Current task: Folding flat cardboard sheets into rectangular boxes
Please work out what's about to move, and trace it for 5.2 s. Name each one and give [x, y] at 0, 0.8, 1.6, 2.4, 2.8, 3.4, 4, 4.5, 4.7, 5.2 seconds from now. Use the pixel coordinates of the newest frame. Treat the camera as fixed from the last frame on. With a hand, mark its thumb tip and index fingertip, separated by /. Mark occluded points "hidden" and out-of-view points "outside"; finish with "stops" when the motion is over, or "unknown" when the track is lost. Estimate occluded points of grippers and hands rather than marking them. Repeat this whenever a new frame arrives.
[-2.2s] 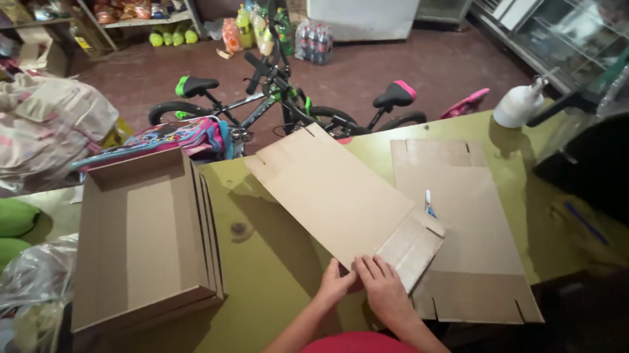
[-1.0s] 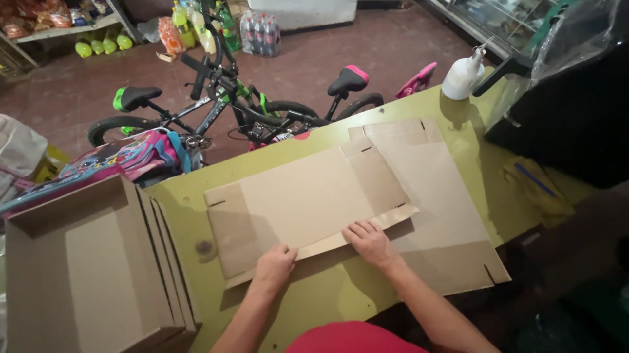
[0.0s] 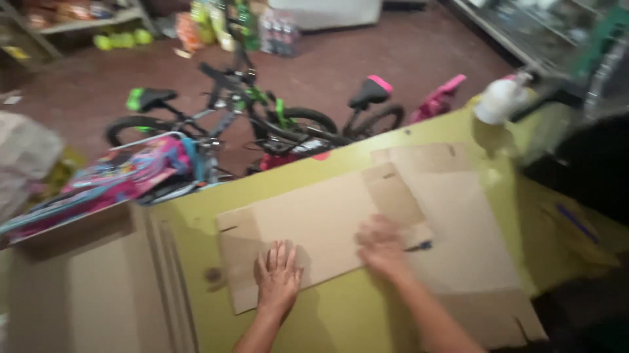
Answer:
cardboard box blank: [319, 235] [329, 241] [317, 240] [317, 253] [320, 254] [320, 256] [299, 188] [296, 241] [295, 246] [291, 243]
left hand: [301, 269]/[295, 245] [296, 238]/[274, 210] [307, 224]/[297, 192] [301, 236]/[290, 211] [281, 245]/[267, 215] [282, 241]/[269, 216] [237, 228]/[235, 223] [259, 289]/[256, 287] [261, 303]/[245, 274] [268, 320]/[271, 299]
right hand: [361, 247]/[359, 228] [365, 284]/[348, 277] [304, 288]/[301, 241] [300, 296]/[299, 237] [299, 285]/[281, 224] [364, 214]/[381, 181] [337, 317]/[318, 284] [338, 338]/[317, 307] [336, 334]/[318, 309] [337, 313]/[322, 302]

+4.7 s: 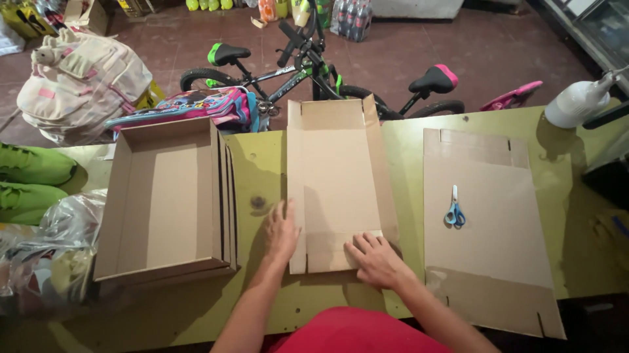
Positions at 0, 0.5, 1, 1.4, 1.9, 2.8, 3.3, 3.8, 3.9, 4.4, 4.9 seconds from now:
cardboard box blank: [338, 184] [335, 183] [330, 177] [331, 177] [332, 173] [336, 184] [333, 187] [340, 187] stops
left hand: [298, 228]/[290, 199] [301, 243]/[307, 227] [303, 239]/[304, 229] [299, 267]/[296, 241] [303, 260]/[316, 247] [283, 276]/[299, 263] [291, 252]/[298, 249] [334, 243]/[330, 240] [335, 234]/[332, 238] [334, 235]/[332, 239] [336, 240]/[336, 236]
right hand: [360, 268]/[348, 243] [364, 252]/[352, 238] [368, 236]/[354, 237] [369, 236]/[357, 237] [359, 226]/[355, 222] [377, 262]/[358, 249] [378, 267]/[359, 254] [374, 272]/[357, 256] [375, 272]/[358, 257] [384, 255]/[379, 241] [413, 256]/[398, 244]

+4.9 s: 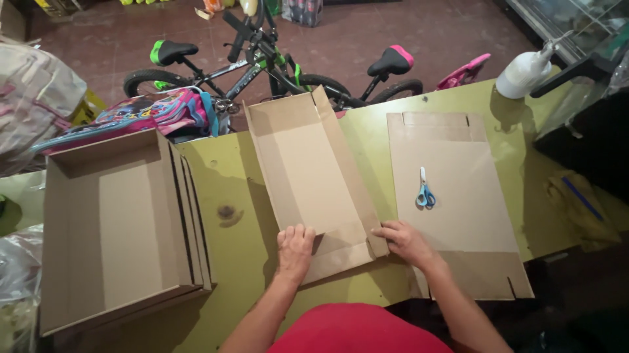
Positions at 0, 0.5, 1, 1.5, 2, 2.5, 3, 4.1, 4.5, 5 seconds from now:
cardboard box blank: [313, 184] [314, 185] [315, 185] [314, 181] [313, 180] [306, 178] [310, 172] [308, 170] [303, 164] [299, 171]
left hand: [311, 238]/[311, 234] [308, 241]/[309, 238] [311, 242]/[310, 239] [320, 254]/[310, 237] [317, 253]/[309, 237] [320, 243]/[311, 236] [325, 235]/[323, 226] [325, 228]/[323, 229] [313, 209]/[306, 206] [324, 235]/[321, 232]
right hand: [389, 242]/[374, 232] [385, 245]/[377, 235] [384, 241]/[377, 234] [380, 244]/[373, 227] [374, 234]/[362, 217] [343, 227]/[343, 225] [344, 225]/[345, 224] [347, 236]/[338, 233] [327, 225]/[326, 214] [321, 221]/[325, 218]

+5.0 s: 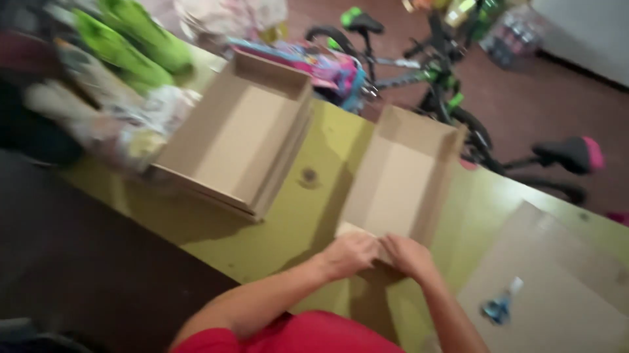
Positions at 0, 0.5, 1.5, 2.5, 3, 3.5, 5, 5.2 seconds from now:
cardboard box blank: [398, 188] [404, 191] [370, 203] [379, 214] [378, 214] [397, 255] [331, 222] [330, 223]
left hand: [379, 256]/[377, 252] [367, 252]/[365, 257] [330, 265]/[333, 267] [306, 266]/[311, 263] [307, 259]/[293, 228] [314, 221]/[324, 222] [327, 315]/[329, 297] [327, 313]/[330, 295]
right hand: [383, 243]/[388, 243] [389, 272]/[384, 268] [362, 281]/[370, 284] [369, 293]/[368, 300] [323, 306]/[316, 279] [464, 270]/[498, 253] [355, 300]/[356, 291] [360, 303]/[357, 293]

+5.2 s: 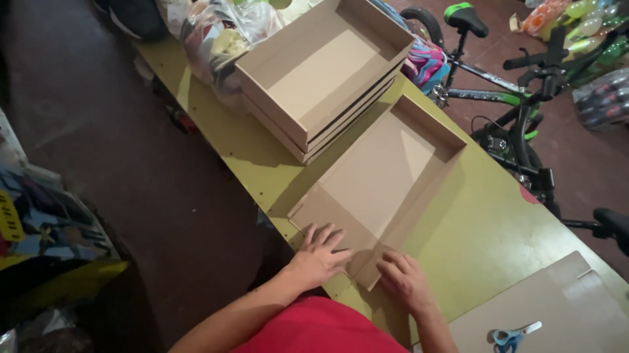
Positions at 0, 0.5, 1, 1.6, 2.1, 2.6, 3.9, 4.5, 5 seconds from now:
cardboard box blank: [378, 188] [379, 180] [382, 177] [378, 181] [379, 184] [381, 186] [466, 111] [426, 60] [452, 56]
blue-handled scissors: [514, 336] [514, 336] [514, 336] [514, 336] [514, 336] [514, 336] hidden hidden [417, 277]
left hand: [343, 269]/[351, 254] [341, 267]/[344, 238] [328, 223]/[338, 223] [298, 184]/[310, 193] [305, 219]/[309, 222] [293, 205]/[304, 212] [355, 227]/[362, 169] [327, 214]/[331, 156] [333, 202]/[341, 158]
right hand: [378, 273]/[379, 263] [385, 247]/[382, 240] [375, 236]/[379, 235] [377, 239]/[380, 243] [377, 248]/[387, 248] [367, 249]/[389, 252] unknown

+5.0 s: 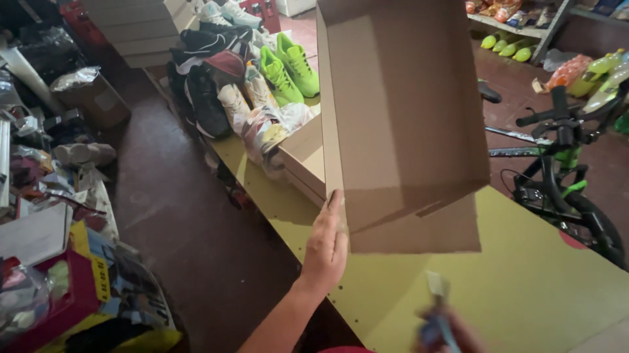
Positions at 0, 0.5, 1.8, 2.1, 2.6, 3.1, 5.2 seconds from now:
cardboard box blank: [403, 118] [401, 111] [438, 120] [443, 125] [451, 130] [449, 141] [466, 149]
blue-handled scissors: [439, 316] [360, 282] [370, 269] [369, 271] [371, 271] [372, 276] hidden
left hand: [337, 229]/[338, 195] [337, 232]/[337, 194] [352, 250]/[354, 208] [355, 253]/[358, 211] [356, 253]/[358, 212] [362, 253]/[359, 215] [363, 263]/[364, 227]
right hand: [432, 308]/[432, 323] [361, 295]/[346, 283] [368, 282]/[361, 294] [367, 283]/[364, 296] stops

